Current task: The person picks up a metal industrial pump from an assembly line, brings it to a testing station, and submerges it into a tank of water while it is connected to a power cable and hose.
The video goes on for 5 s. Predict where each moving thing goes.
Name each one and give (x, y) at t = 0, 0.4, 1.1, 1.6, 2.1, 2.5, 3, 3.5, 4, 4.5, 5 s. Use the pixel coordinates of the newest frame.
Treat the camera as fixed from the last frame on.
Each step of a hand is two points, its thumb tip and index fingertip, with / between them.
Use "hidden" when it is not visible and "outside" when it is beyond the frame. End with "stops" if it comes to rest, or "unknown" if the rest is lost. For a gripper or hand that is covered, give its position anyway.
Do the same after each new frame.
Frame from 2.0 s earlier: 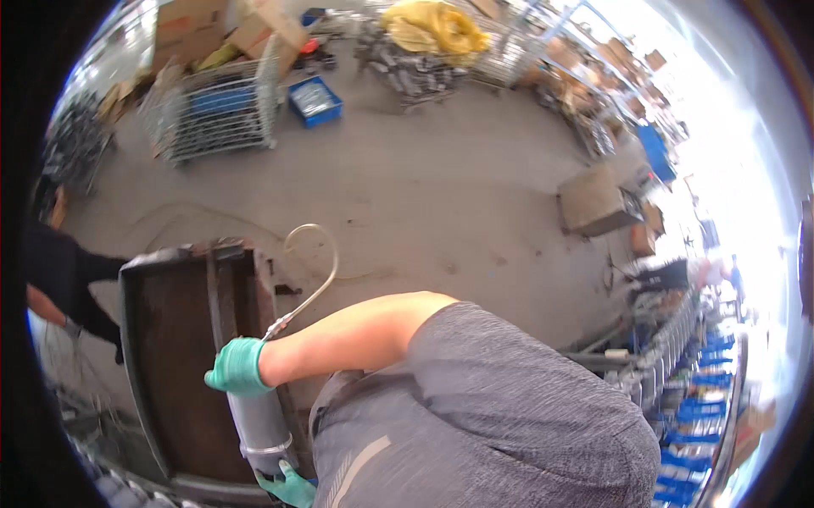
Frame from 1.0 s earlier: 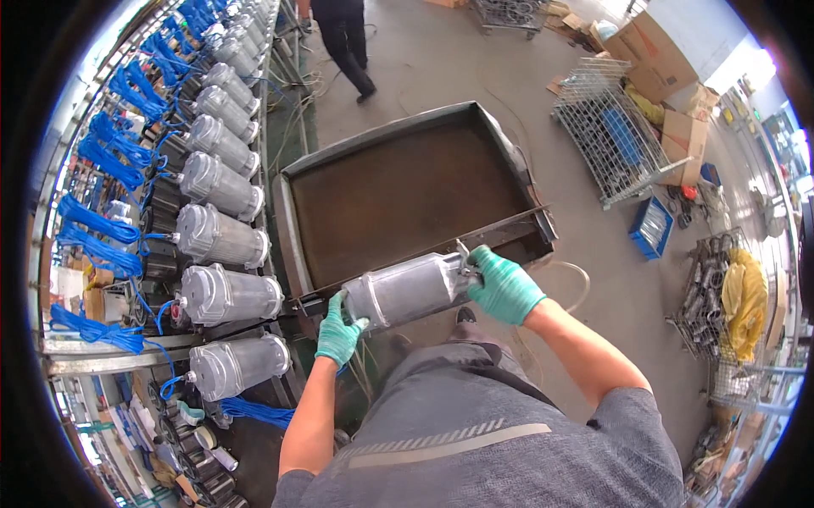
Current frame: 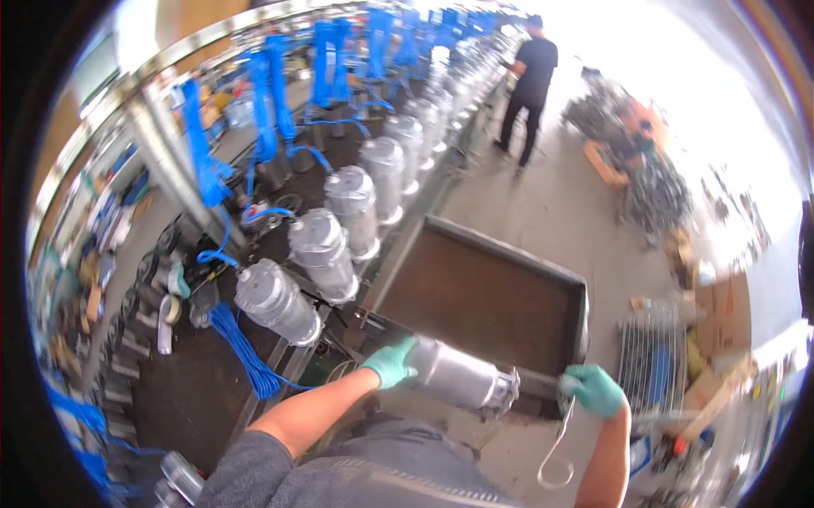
silver metal pump: (458, 376) (451, 377) (447, 381) (449, 379) (440, 375) (454, 371) stops
small metal tube fitting: hidden hidden hidden hidden hidden (383, 322) (385, 324) (393, 342) (405, 350) stops
left hand: (416, 374)/(414, 339) (420, 369)/(419, 335) (422, 370)/(423, 335) (423, 368)/(424, 332) (372, 319)/(367, 317) (370, 309)/(368, 310) (377, 314)/(373, 317) (383, 336)/(386, 335) (399, 341)/(397, 350) (398, 359)/(405, 344) (398, 353)/(409, 344)
right hand: (562, 388)/(566, 396) (532, 461)/(534, 459) (503, 449)/(508, 443) (516, 446)/(519, 437) (522, 377)/(526, 375) (514, 366)/(518, 364) (519, 368)/(521, 369) stops

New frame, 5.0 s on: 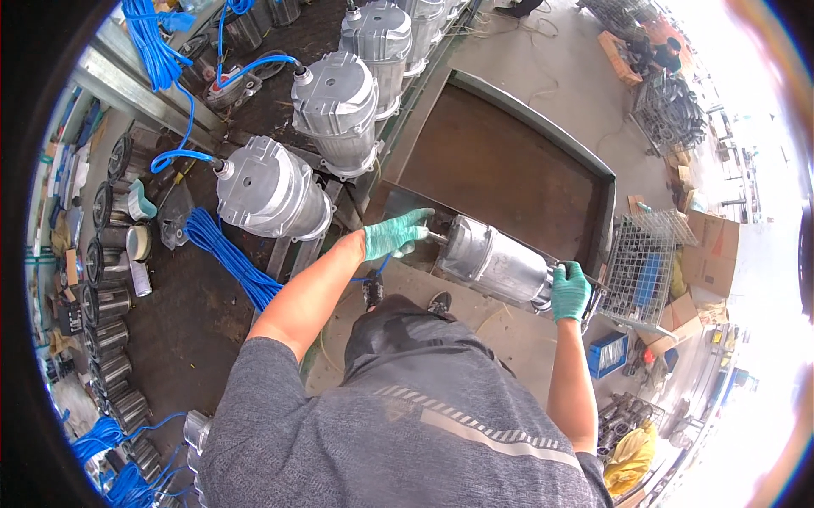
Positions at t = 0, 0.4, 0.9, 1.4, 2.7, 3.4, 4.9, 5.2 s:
silver metal pump: (496, 263) (497, 264) (495, 266) (491, 263) (489, 262) (490, 262) (512, 268) (495, 264)
metal air gun with hose: hidden hidden hidden hidden hidden hidden (389, 268) (372, 268)
left hand: (428, 240)/(437, 226) (425, 245)/(432, 223) (423, 238)/(430, 224) (419, 240)/(405, 240) (420, 236)/(419, 230) (418, 245)/(408, 230) (363, 212)/(376, 218) (370, 203)/(378, 218)
right hand: (561, 266)/(561, 268) (560, 268)/(561, 270) (555, 265)/(556, 267) (553, 264)/(554, 267) (554, 263)/(555, 268) (556, 265)/(558, 270) (545, 310)/(556, 300) (541, 289)/(565, 272)

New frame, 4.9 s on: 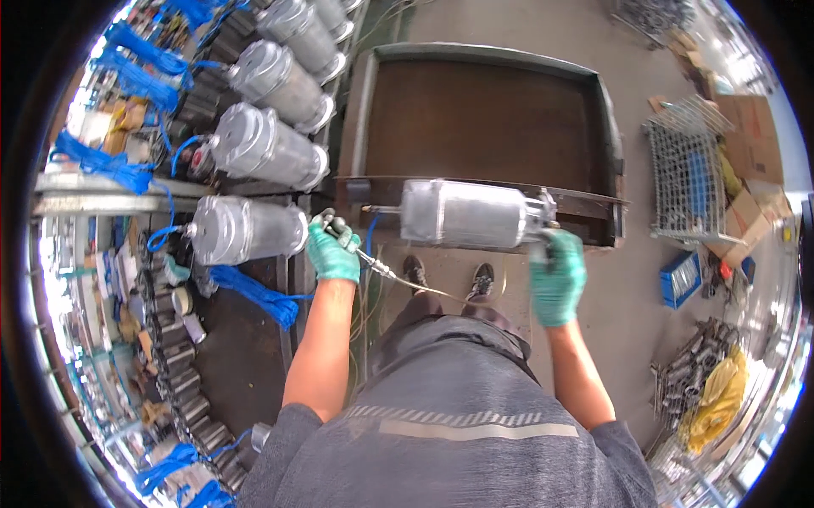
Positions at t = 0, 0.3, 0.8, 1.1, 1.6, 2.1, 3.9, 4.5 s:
air nozzle with looped hose: (618, 250) (618, 250) hidden hidden hidden hidden (621, 239) (600, 230)
left hand: (320, 213)/(331, 213) (342, 201)/(354, 211) (364, 197)/(370, 210) (366, 200)/(370, 214) (364, 200)/(369, 213) (364, 198)/(369, 211) (355, 253)/(353, 249) (369, 282)/(361, 290)
right hand: (530, 250)/(537, 234) (535, 227)/(557, 198) (540, 213)/(540, 200) (542, 216)/(539, 203) (540, 215)/(537, 202) (541, 215)/(536, 200) (613, 252)/(621, 251) (547, 241)/(540, 222)

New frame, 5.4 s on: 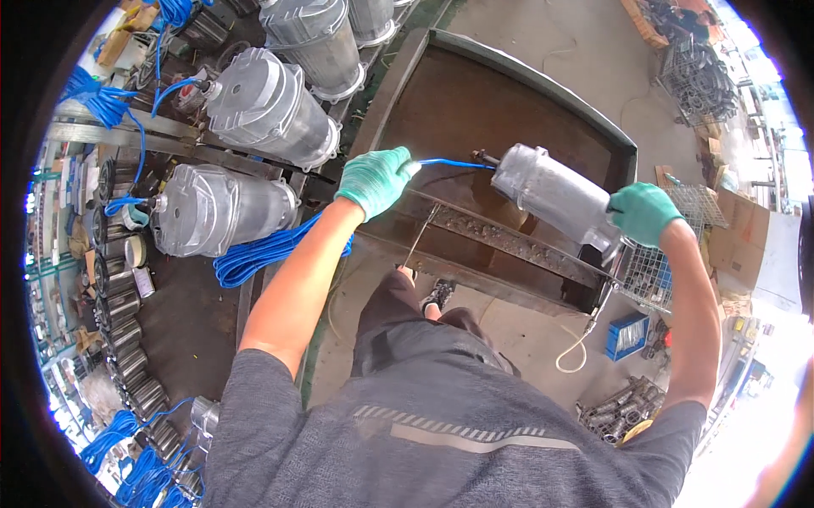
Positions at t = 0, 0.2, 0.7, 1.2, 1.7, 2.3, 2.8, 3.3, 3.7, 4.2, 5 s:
silver metal pump: (557, 197) (531, 191) (500, 177) (486, 166) stops
bundled blue power cable: (267, 251) (278, 248) (287, 241) (284, 245) (282, 246) (275, 250) (355, 234) (354, 233) stops
small metal tube fitting: (485, 157) (473, 153) (449, 145) (431, 140) (433, 134) stops
left hand: (416, 168)/(403, 167) (434, 158)/(420, 160) (430, 152)/(414, 162) (425, 159)/(411, 168) (422, 159)/(407, 167) (417, 155)/(401, 163) (416, 154)/(397, 163) stops
right hand: (614, 218)/(616, 214) (578, 200)/(582, 198) (552, 188)/(546, 174) (546, 193)/(537, 188) (545, 195)/(545, 187) (603, 231)/(602, 232) (600, 230)/(597, 238) stops

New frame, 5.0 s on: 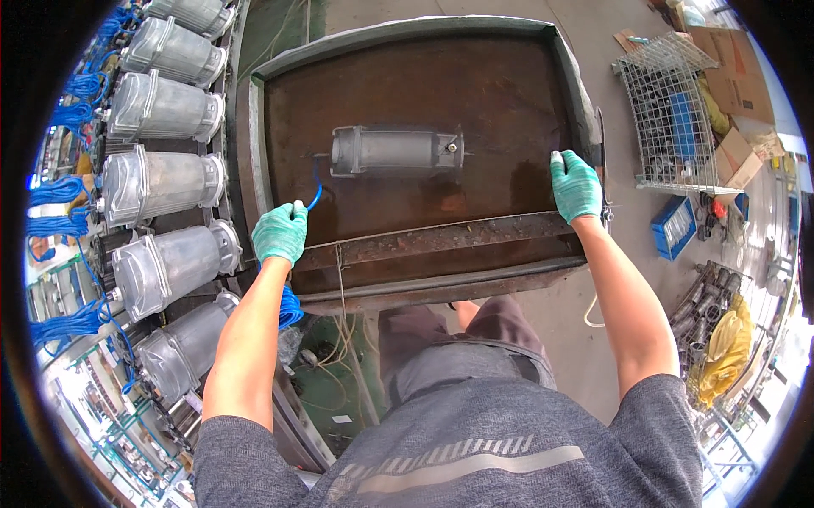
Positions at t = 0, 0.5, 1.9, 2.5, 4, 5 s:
bundled blue power cable: (289, 307) (284, 308) (287, 308) (290, 306) (293, 310) (246, 346)
left hand: (299, 201)/(294, 218) (297, 200)/(290, 219) (298, 200)/(292, 217) (301, 200)/(295, 218) (303, 198)/(299, 216) (306, 197)/(309, 212)
right hand: (555, 154)/(561, 163) (553, 153)/(559, 163) (555, 153)/(559, 162) (556, 153)/(562, 165) (559, 152)/(567, 160) (462, 139)/(478, 147)

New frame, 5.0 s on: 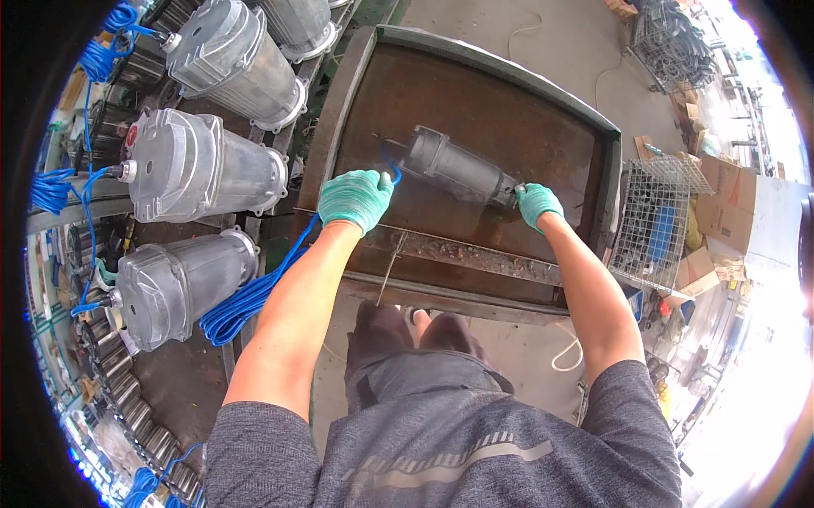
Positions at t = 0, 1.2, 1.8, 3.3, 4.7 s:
silver metal pump: (458, 170) (469, 174) (532, 211) (452, 297) (448, 287)
bundled blue power cable: (246, 302) (243, 303) (248, 309) (277, 322) (195, 344)
small metal tube fitting: (393, 144) hidden (438, 190) (346, 262) (352, 252)
left hand: (385, 173)/(372, 188) (389, 170)/(368, 183) (362, 150)/(349, 173) (218, 299)/(237, 307) (209, 329)/(215, 302)
right hand: (518, 186)/(523, 196) (535, 168)/(530, 167) (648, 184)/(635, 190) (524, 307)/(531, 296) (534, 297)/(527, 296)

